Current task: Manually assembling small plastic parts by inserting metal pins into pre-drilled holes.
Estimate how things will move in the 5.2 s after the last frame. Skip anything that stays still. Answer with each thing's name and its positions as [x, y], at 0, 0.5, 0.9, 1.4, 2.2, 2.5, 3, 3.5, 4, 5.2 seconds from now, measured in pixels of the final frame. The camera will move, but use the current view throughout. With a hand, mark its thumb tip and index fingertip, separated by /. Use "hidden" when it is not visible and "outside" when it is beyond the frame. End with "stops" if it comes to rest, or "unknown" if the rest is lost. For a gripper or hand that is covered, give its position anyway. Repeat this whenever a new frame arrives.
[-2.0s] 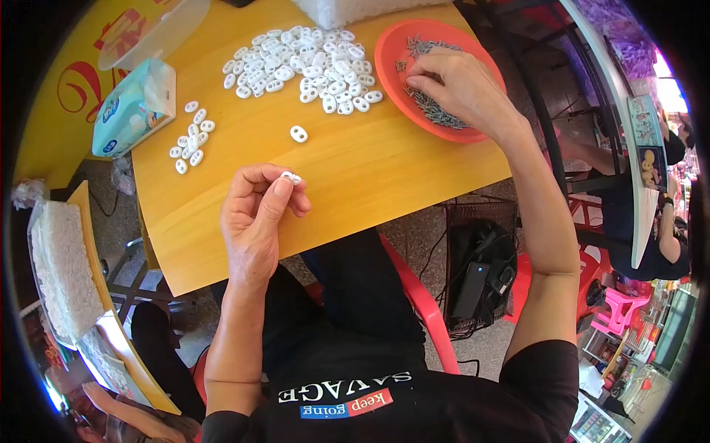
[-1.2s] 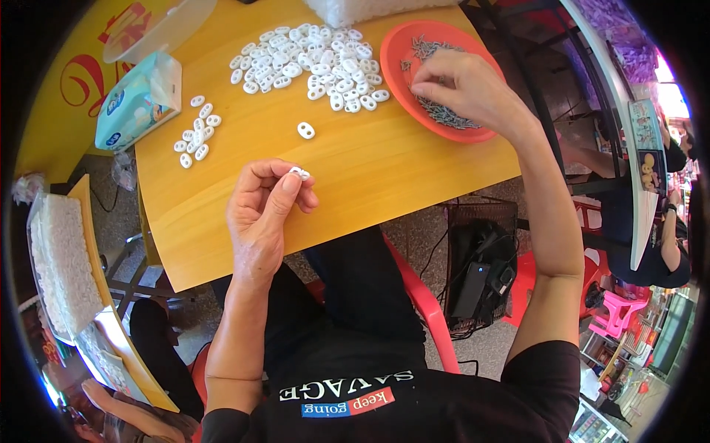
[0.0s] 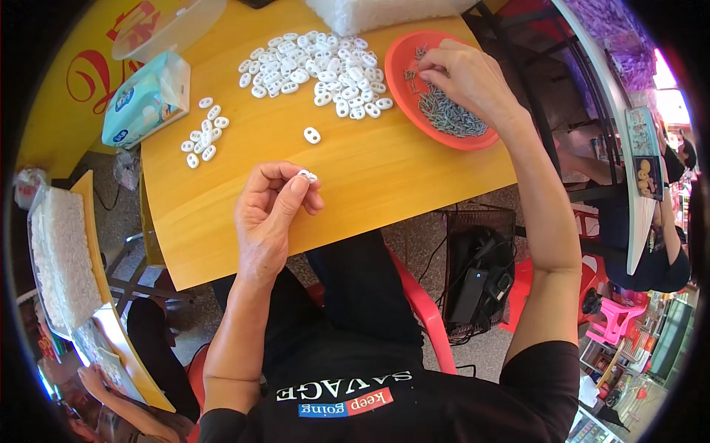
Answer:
white oval plastic piece: [308, 176] [309, 175] hidden hidden [312, 166] [312, 167] [308, 166] [308, 161] [311, 167] hidden
white oval plastic piece: [312, 135] [312, 135] [312, 135] [312, 135] [312, 135] [312, 135] [312, 135] [312, 135] [312, 135] [304, 148]
small metal pin: [414, 72] hidden hidden hidden [325, 159] [320, 160] [313, 163] [315, 156] [317, 163] hidden
right hand: [430, 72]/[435, 69] [440, 74]/[441, 71] [423, 89]/[428, 85] [430, 91]/[434, 87] [334, 154]/[331, 152] [326, 156]/[321, 156] [317, 163]/[319, 158] [319, 156]/[321, 150] [322, 163]/[329, 161] [317, 141]/[308, 134]

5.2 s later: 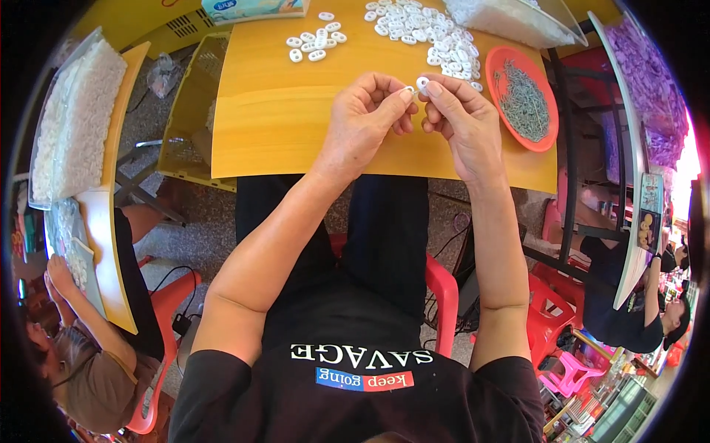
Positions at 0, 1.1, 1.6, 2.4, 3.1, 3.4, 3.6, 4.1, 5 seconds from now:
white oval plastic piece: hidden [408, 89] [409, 88] [408, 96] [236, 66] hidden hidden hidden hidden
white oval plastic piece: [423, 85] [418, 86] [414, 86] [410, 94] [236, 66] hidden hidden hidden hidden
white oval plastic piece: hidden hidden hidden hidden hidden hidden [447, 87] [426, 90] [416, 103]
right hand: [437, 85]/[425, 78] [424, 92]/[424, 79] [420, 93]/[420, 84] [423, 103]/[430, 65] [418, 104]/[411, 94] [469, 91]/[470, 82] [454, 98]/[457, 92] [436, 97]/[435, 84] [425, 108]/[426, 100]

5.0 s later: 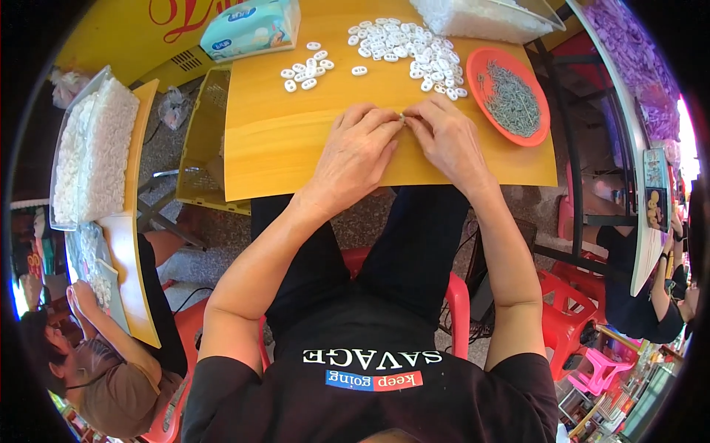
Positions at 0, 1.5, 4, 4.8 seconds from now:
white oval plastic piece: [402, 116] [415, 108] hidden [401, 106]
left hand: [393, 142]/[399, 124] [412, 110]/[412, 109] unknown
right hand: [411, 119]/[412, 112] [429, 114]/[422, 109] [487, 86]/[486, 80] [485, 68]/[479, 60]

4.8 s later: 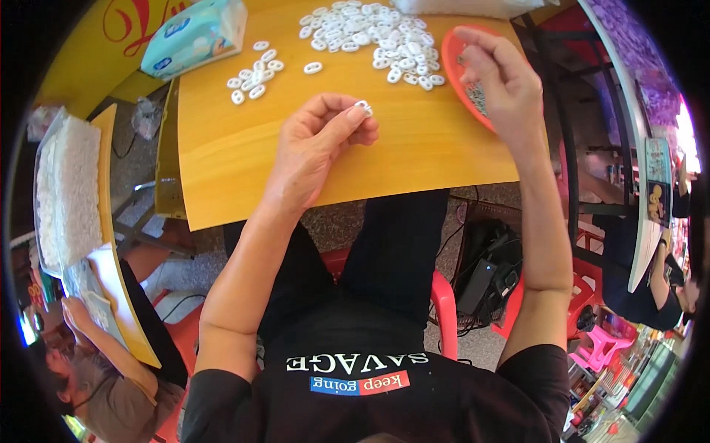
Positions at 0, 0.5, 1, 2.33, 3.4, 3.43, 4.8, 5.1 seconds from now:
small metal pin: hidden [380, 100] [376, 103] [377, 108] [376, 111] [375, 111] hidden [362, 110]
right hand: [465, 52]/[457, 43] [393, 96]/[384, 93] [385, 104]/[380, 101] [387, 107]/[392, 101] [383, 108]/[388, 109] [381, 109]/[387, 110] [409, 76]/[401, 69] [391, 79]/[387, 71]

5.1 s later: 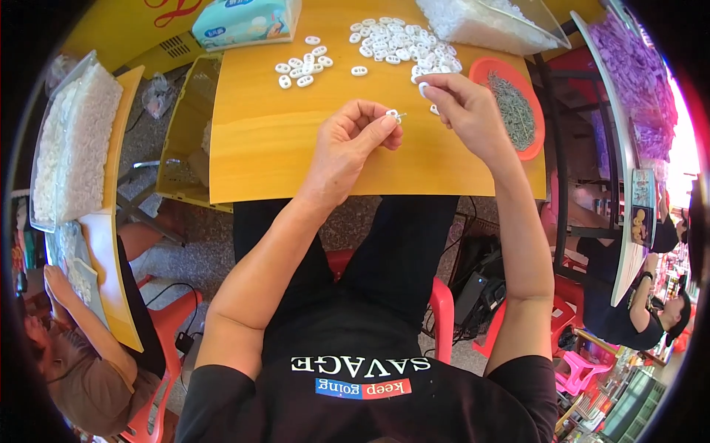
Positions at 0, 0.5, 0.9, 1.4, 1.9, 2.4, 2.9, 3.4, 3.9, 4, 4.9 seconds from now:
white oval plastic piece: [393, 115] [393, 110] [390, 110] [385, 106] [387, 107] [387, 105] [388, 108] [389, 127] [353, 134] [348, 132] hidden
white oval plastic piece: [424, 89] [414, 106] [407, 105] [414, 98] [408, 99] [398, 101] [394, 105] [390, 125] [353, 134] [348, 132] hidden
left hand: [390, 117]/[390, 117] [391, 114]/[393, 113] [389, 111]/[391, 114] [385, 107]/[386, 112] [385, 110]/[387, 110] [386, 109]/[388, 110] [386, 109]/[390, 112] [383, 128]/[401, 116] [349, 139]/[378, 136] [344, 135]/[373, 134] [213, 103]/[202, 81]
right hand: [427, 93]/[423, 86] [427, 107]/[415, 94] [420, 110]/[413, 95] [418, 104]/[416, 89] [415, 105]/[414, 91] [407, 107]/[405, 95] [401, 111]/[399, 97] [410, 129]/[408, 91] [372, 145]/[377, 95] [366, 143]/[369, 92] [439, 109]/[442, 108]

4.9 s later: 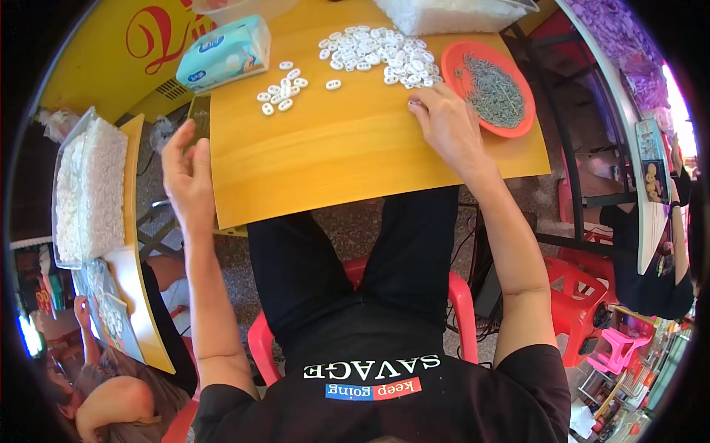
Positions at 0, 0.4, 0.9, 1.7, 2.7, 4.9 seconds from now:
white oval plastic piece: [414, 103] [398, 114] [407, 126] [399, 118] [384, 113] hidden
small metal pin: hidden hidden hidden hidden [481, 58] [463, 78]
left hand: [206, 141]/[193, 123] [377, 130]/[381, 119] [399, 138]/[400, 128] [391, 128]/[391, 122] [383, 117]/[384, 115] unknown
right hand: [417, 103]/[421, 102] [404, 116]/[403, 114] [449, 106]/[445, 97] [468, 86]/[471, 84] [489, 62]/[481, 57] [478, 77]/[479, 74]

